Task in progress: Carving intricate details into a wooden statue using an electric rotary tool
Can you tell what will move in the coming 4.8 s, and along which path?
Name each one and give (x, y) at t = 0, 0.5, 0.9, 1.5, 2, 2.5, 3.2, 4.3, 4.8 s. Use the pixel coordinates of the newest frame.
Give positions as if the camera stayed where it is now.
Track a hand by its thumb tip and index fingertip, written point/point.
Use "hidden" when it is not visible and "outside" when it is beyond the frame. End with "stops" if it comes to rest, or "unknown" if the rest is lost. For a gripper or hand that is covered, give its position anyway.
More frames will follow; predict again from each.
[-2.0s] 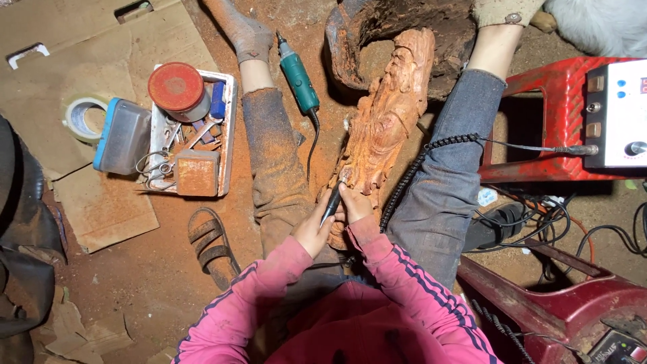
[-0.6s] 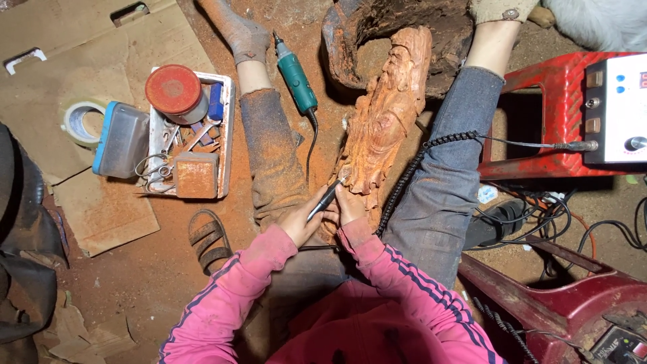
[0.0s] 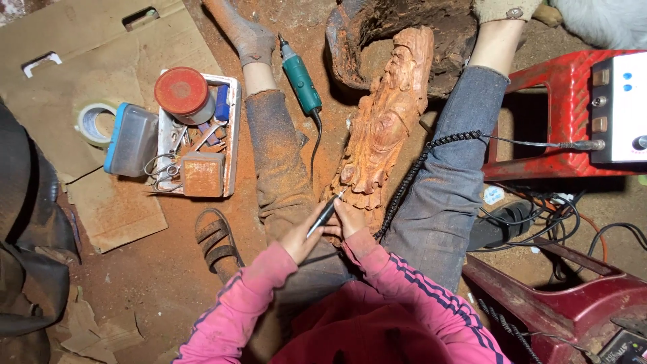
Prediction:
black pen-style rotary carving tool: (323, 215) (356, 221) (348, 222) (344, 221) (337, 221) (356, 220) (358, 212) (345, 188) (345, 188)
left hand: (323, 229)/(326, 197) (362, 239)/(350, 204) (354, 236)/(345, 203) (350, 236)/(344, 204) (336, 236)/(335, 205) (357, 241)/(349, 209) (358, 228)/(352, 199) (350, 203)/(349, 174) (348, 200)/(348, 171)
right hand: (336, 200)/(328, 207) (350, 196)/(349, 211) (349, 199)/(348, 213) (344, 200)/(344, 215) (343, 200)/(343, 215) (354, 201)/(358, 218) (358, 191)/(364, 210) (355, 171)/(350, 185) (357, 166)/(349, 180)

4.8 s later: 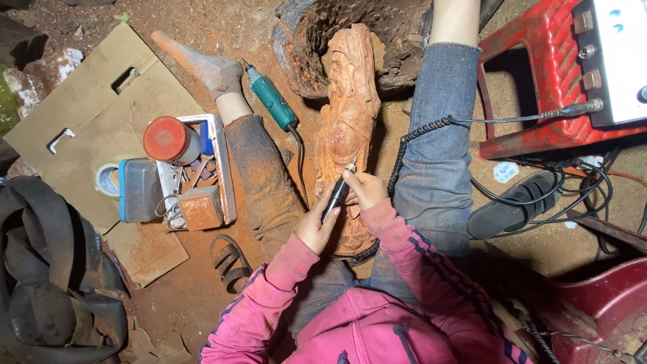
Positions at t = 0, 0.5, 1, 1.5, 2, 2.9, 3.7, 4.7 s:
black pen-style rotary carving tool: (337, 197) (336, 199) (335, 199) (334, 198) (339, 195) (361, 188) (364, 185) (368, 189)
left hand: (338, 211)/(334, 182) (338, 215)/(334, 185) (337, 213)/(333, 183) (336, 214)/(334, 183) (342, 210)/(338, 181) (369, 196)/(339, 166) (373, 196)/(346, 164) (377, 199)/(350, 168)
right hand: (348, 172)/(345, 186) (347, 176)/(344, 188) (346, 176)/(343, 188) (345, 175)/(344, 185) (345, 173)/(346, 190) (345, 154)/(352, 173) (351, 153)/(357, 171) (353, 155)/(359, 175)

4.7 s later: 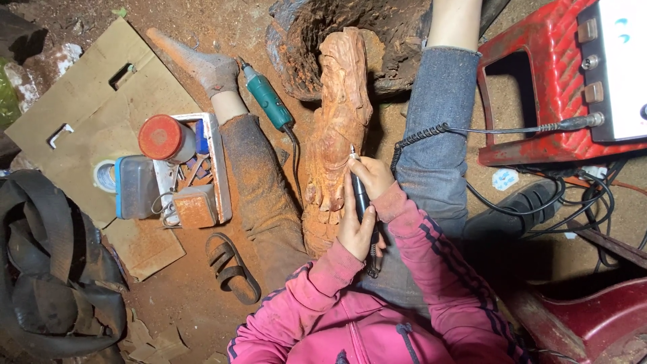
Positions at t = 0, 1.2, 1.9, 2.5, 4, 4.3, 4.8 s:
black pen-style rotary carving tool: (361, 197) (363, 198) (337, 192) (343, 195) (298, 150) stops
left hand: (369, 209)/(343, 175) (372, 211)/(349, 178) (342, 210)/(326, 172) (344, 214)/(333, 178) (288, 164)/(303, 139) stops
right hand: (347, 162)/(353, 181) (354, 163)/(358, 182) (333, 160)/(340, 186) (342, 164)/(347, 187) (327, 138)/(317, 140) stops

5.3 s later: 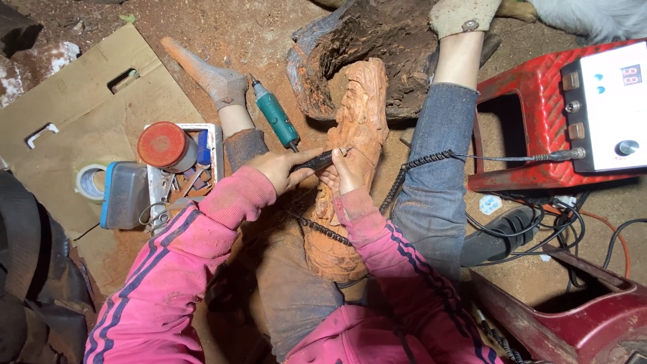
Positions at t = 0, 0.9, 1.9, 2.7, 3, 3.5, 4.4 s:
black pen-style rotary carving tool: (314, 163) (314, 166) (322, 179) (359, 240) (357, 275) (335, 272) (321, 241)
left hand: (309, 174)/(320, 153) (310, 176)/(319, 155) (317, 192)/(323, 166) (355, 258)/(354, 221) (356, 301)/(355, 260) (334, 293)/(333, 264) (320, 253)/(320, 230)
right hand: (335, 149)/(328, 156) (332, 149)/(327, 156) (339, 158)/(333, 168) (371, 214)/(367, 225) (366, 250)/(360, 260) (340, 258)/(338, 266) (329, 228)/(331, 237)

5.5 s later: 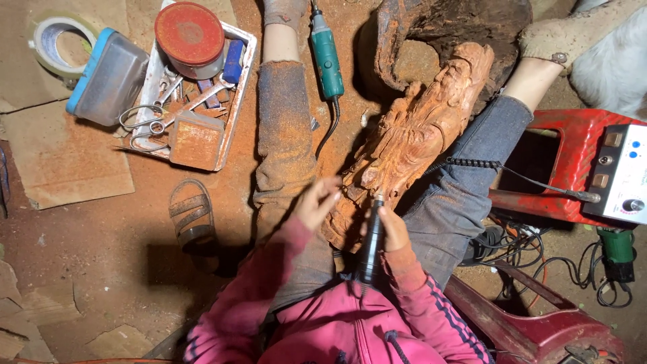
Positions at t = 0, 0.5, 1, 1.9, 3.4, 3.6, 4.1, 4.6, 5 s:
black pen-style rotary carving tool: (372, 241) (421, 227) (410, 215) (397, 213) (388, 221) (383, 223) (381, 224) (386, 223) (385, 219)
carved wooden statue: (409, 142) (401, 151) (401, 152) (389, 144) (382, 133) stops
left hand: (341, 197)/(343, 182) (363, 146)/(357, 150) (351, 164)/(337, 158) (362, 178)/(342, 144) (386, 241)/(371, 205) (379, 241)/(363, 207) (376, 241)/(361, 208) (387, 239)/(371, 204) (385, 232)/(376, 195)
right hand: (382, 208)/(370, 216) (428, 202)/(430, 208) (407, 195)/(407, 206) (408, 188)/(398, 186) (383, 195)/(388, 204) (380, 195)/(386, 204) (379, 196)/(385, 205) (380, 194)/(385, 203) (383, 190)/(386, 200)

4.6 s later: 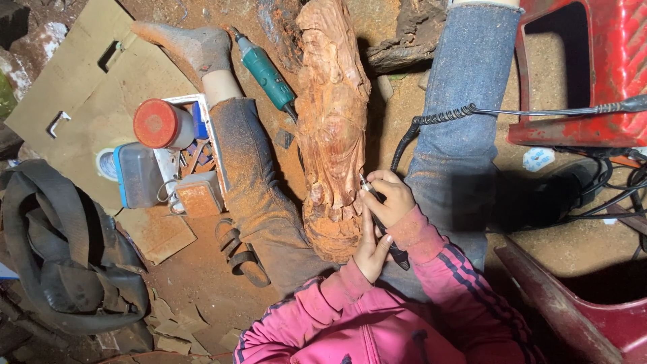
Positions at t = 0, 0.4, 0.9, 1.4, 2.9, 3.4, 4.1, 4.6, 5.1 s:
black pen-style rotary carving tool: (382, 220) (377, 218) (377, 218) (377, 218) (376, 217) (376, 207) (375, 206) (370, 213) (363, 211)
left hand: (390, 238)/(362, 204) (384, 231)/(362, 194) (383, 232)/(360, 196) (385, 229)/(362, 191) (385, 229)/(362, 190) (380, 217)/(360, 179) (382, 215)/(360, 178) (382, 225)/(358, 190) (364, 215)/(361, 180)
right hand: (361, 194)/(374, 200) (360, 190)/(372, 197) (358, 189)/(371, 196) (361, 185)/(372, 194) (361, 183)/(370, 190) (361, 173)/(366, 179) (359, 173)/(365, 177) (358, 180)/(362, 178) (371, 181)/(363, 196)

